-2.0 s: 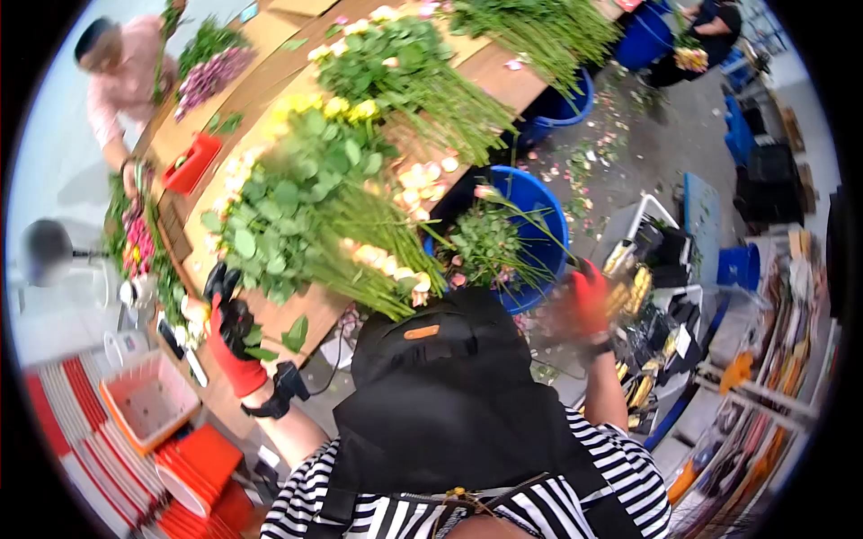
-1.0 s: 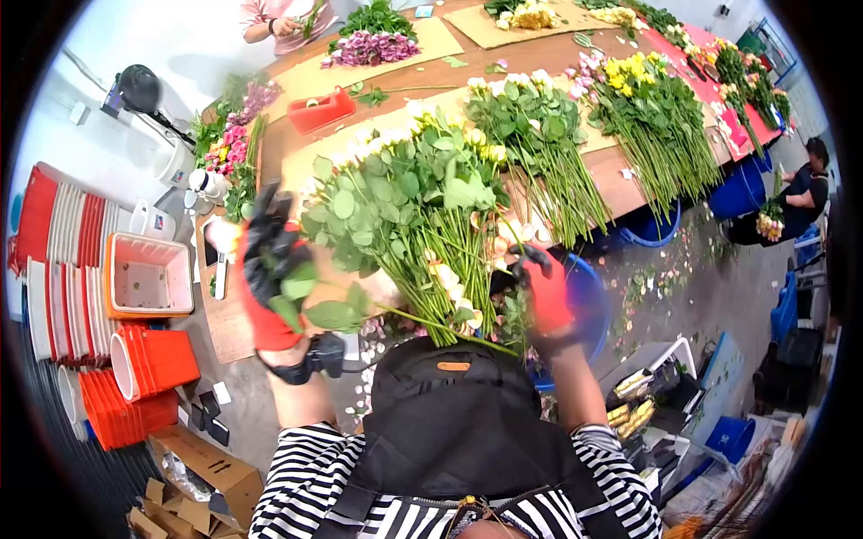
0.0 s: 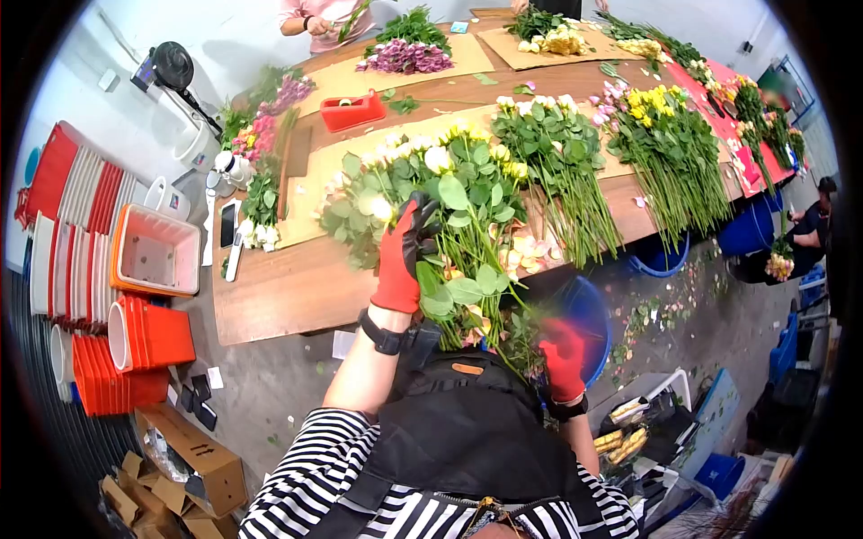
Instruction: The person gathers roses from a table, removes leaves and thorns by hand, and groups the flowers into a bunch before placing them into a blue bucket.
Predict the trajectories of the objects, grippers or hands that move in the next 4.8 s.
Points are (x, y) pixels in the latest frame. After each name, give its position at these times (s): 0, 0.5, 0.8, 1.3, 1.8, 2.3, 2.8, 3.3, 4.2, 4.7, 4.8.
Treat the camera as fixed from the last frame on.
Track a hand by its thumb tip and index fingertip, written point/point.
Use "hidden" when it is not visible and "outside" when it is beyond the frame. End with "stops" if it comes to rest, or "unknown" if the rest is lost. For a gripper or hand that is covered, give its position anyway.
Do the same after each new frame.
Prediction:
bunch of peach roses: (431, 276) (413, 284) (415, 287) (416, 283) (377, 281) (373, 296) (386, 285) (427, 246) (495, 275) (511, 272) (510, 273)
long-stemmed cream rose: (461, 222) (451, 258) (460, 256) (487, 255) (571, 328) hidden hidden hidden hidden hidden hidden
left hand: (414, 206)/(424, 194) (397, 208)/(414, 190) (401, 207)/(415, 181) (393, 213)/(412, 203) (349, 207)/(366, 195) (343, 240)/(357, 220) (363, 229)/(365, 212) (415, 202)/(425, 186) (509, 266)/(499, 226) (514, 262)/(516, 223) (516, 262)/(523, 227)
right hand: (539, 342)/(541, 324) (548, 345)/(551, 327) (556, 341)/(557, 320) (587, 338)/(591, 316) (622, 378)/(629, 361) (469, 292)/(476, 273) (496, 269)/(485, 265) (511, 331)/(506, 320) (523, 249)/(548, 222) (558, 244)/(585, 189) (551, 231)/(572, 195)

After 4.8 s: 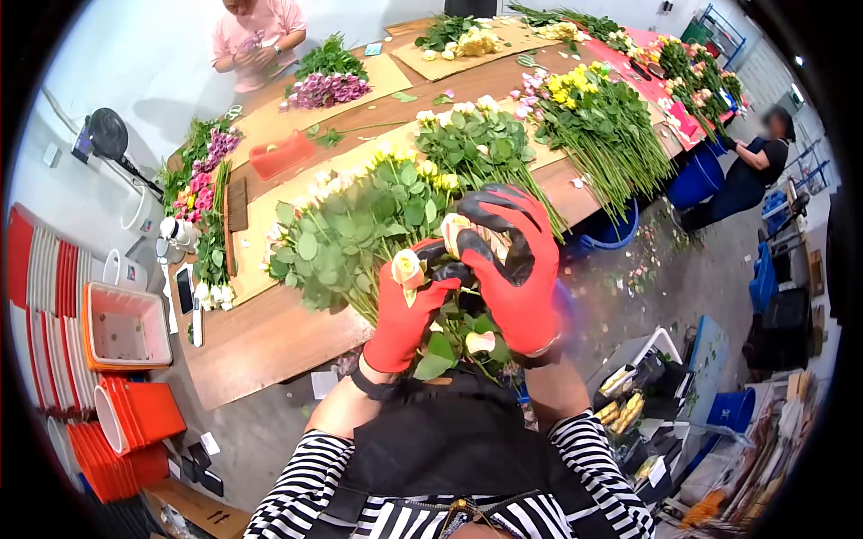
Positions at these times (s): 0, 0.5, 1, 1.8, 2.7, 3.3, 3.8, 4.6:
bunch of peach roses: (442, 294) (431, 282) (438, 282) (412, 291) (310, 421) (320, 400) (302, 292) (336, 306)
left hand: (446, 282)/(446, 246) (448, 268)/(429, 234) (448, 273)/(436, 240) (400, 290)/(403, 268) (257, 405)/(257, 382) (262, 376)/(262, 354) (268, 238)/(282, 223) (317, 265)/(327, 249)
right hand: (470, 248)/(482, 209) (511, 249)/(511, 215) (463, 266)/(487, 248) (508, 239)/(496, 232) (389, 293)/(393, 288) (433, 278)/(429, 264) (447, 304)/(450, 299) (447, 340)/(452, 326)

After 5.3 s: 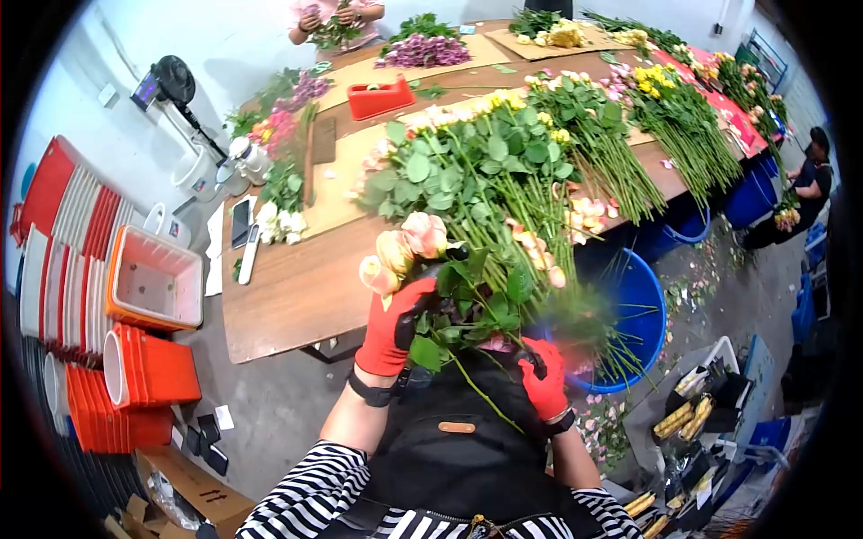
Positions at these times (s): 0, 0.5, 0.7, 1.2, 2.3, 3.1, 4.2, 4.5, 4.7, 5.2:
bunch of peach roses: (438, 283) (393, 311) (434, 324) (345, 235) (355, 332) (462, 328) (464, 323) (460, 316) (462, 319) (449, 309)
left hand: (420, 291)/(429, 276) (396, 314)/(381, 274) (447, 331)/(440, 294) (333, 240)/(339, 220) (352, 317)/(357, 297) (460, 352)/(453, 309) (482, 343)/(474, 312) (472, 326)/(453, 304) stops
right hand: (519, 362)/(524, 342) (490, 341)/(495, 299) (475, 341)/(483, 292) (452, 347)/(464, 297) (417, 351)/(413, 300) (498, 320)/(498, 294) (519, 314)/(510, 307) (529, 303)/(523, 287) (506, 324)/(519, 297) (491, 350)/(503, 325)

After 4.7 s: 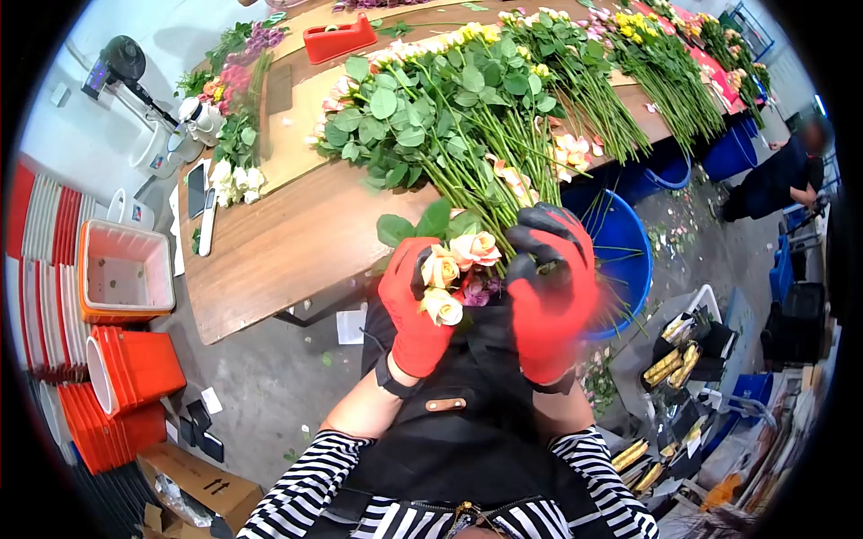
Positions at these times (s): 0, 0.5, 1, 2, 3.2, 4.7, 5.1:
bunch of peach roses: (452, 267) (434, 256) (438, 264) (353, 273) (366, 224) (422, 281) (426, 287)
left hand: (459, 270)/(439, 248) (458, 268)/(439, 243) (451, 270)/(415, 232) (338, 236)/(335, 212) (344, 213)/(347, 194) (428, 299)/(423, 280) (423, 283)/(417, 294)
right hand: (509, 270)/(526, 236) (494, 304)/(507, 272) (465, 270)/(486, 240) (466, 189)/(477, 170) (504, 304)/(509, 282) (499, 258)/(512, 206) (485, 257)/(471, 244)

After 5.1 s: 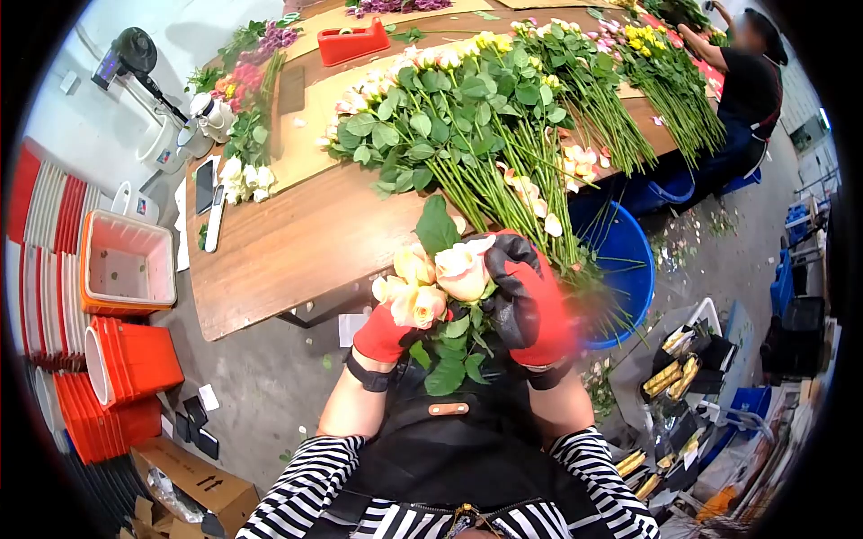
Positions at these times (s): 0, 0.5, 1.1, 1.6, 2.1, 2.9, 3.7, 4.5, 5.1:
bunch of peach roses: (438, 290) (446, 276) (441, 276) (453, 270) (381, 253) (355, 254) (384, 254) (379, 243) (429, 265)
left hand: (435, 286)/(430, 297) (459, 297)/(432, 259) (443, 276)/(421, 255) (463, 287)/(427, 250) (367, 260)/(368, 248) (325, 215)/(340, 192) (353, 220)/(369, 208) (374, 261)/(382, 239) (429, 277)/(422, 254)
right hand: (499, 261)/(485, 248) (486, 269)/(501, 224) (476, 276)/(500, 242) (494, 273)/(510, 249) (510, 239)/(525, 204) (484, 180)/(498, 157) (548, 182)/(557, 167) (489, 303)/(492, 277) (492, 248)/(484, 228)

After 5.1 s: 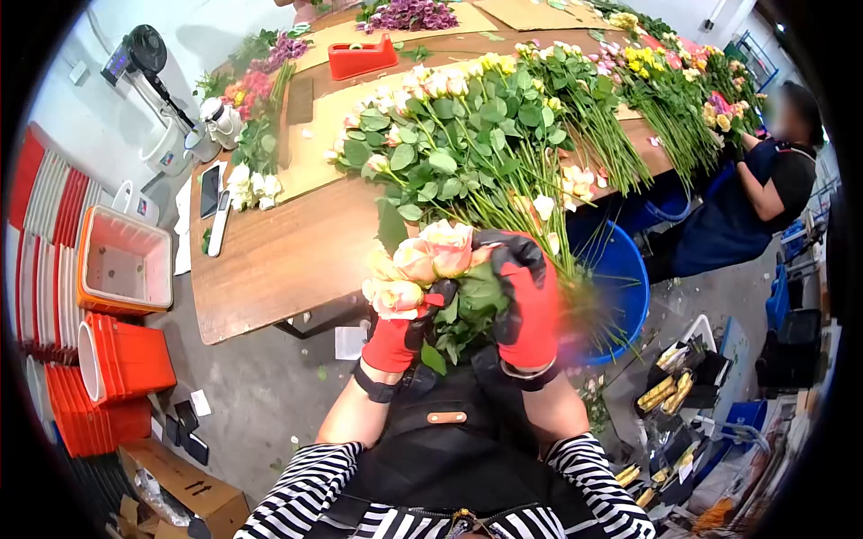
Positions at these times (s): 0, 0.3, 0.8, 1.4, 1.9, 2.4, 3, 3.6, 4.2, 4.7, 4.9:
bunch of peach roses: (434, 276) (445, 285) (446, 279) (440, 288) (450, 287) (434, 303) (404, 247) (552, 121) (452, 129) hidden hidden
long-stemmed peach rose: hidden hidden hidden hidden hidden hidden hidden hidden (424, 191) (437, 197) (468, 224)
left hand: (435, 287)/(428, 265) (440, 299)/(434, 269) (445, 304)/(453, 290) (405, 304)/(433, 277) (441, 291)/(432, 272) (445, 294)/(449, 274) (381, 244)/(383, 202) (441, 198)/(464, 181) (366, 279)/(378, 264) (381, 281)/(395, 265) (395, 274)/(406, 257)
right hand: (496, 259)/(489, 241) (500, 285)/(525, 245) (535, 258)/(535, 241) (480, 287)/(504, 272) (521, 269)/(529, 223) (517, 253)/(507, 258) (479, 345)/(510, 280) (603, 259)/(611, 232) (514, 232)/(523, 206) (513, 242)/(518, 221) (540, 262)/(537, 243)

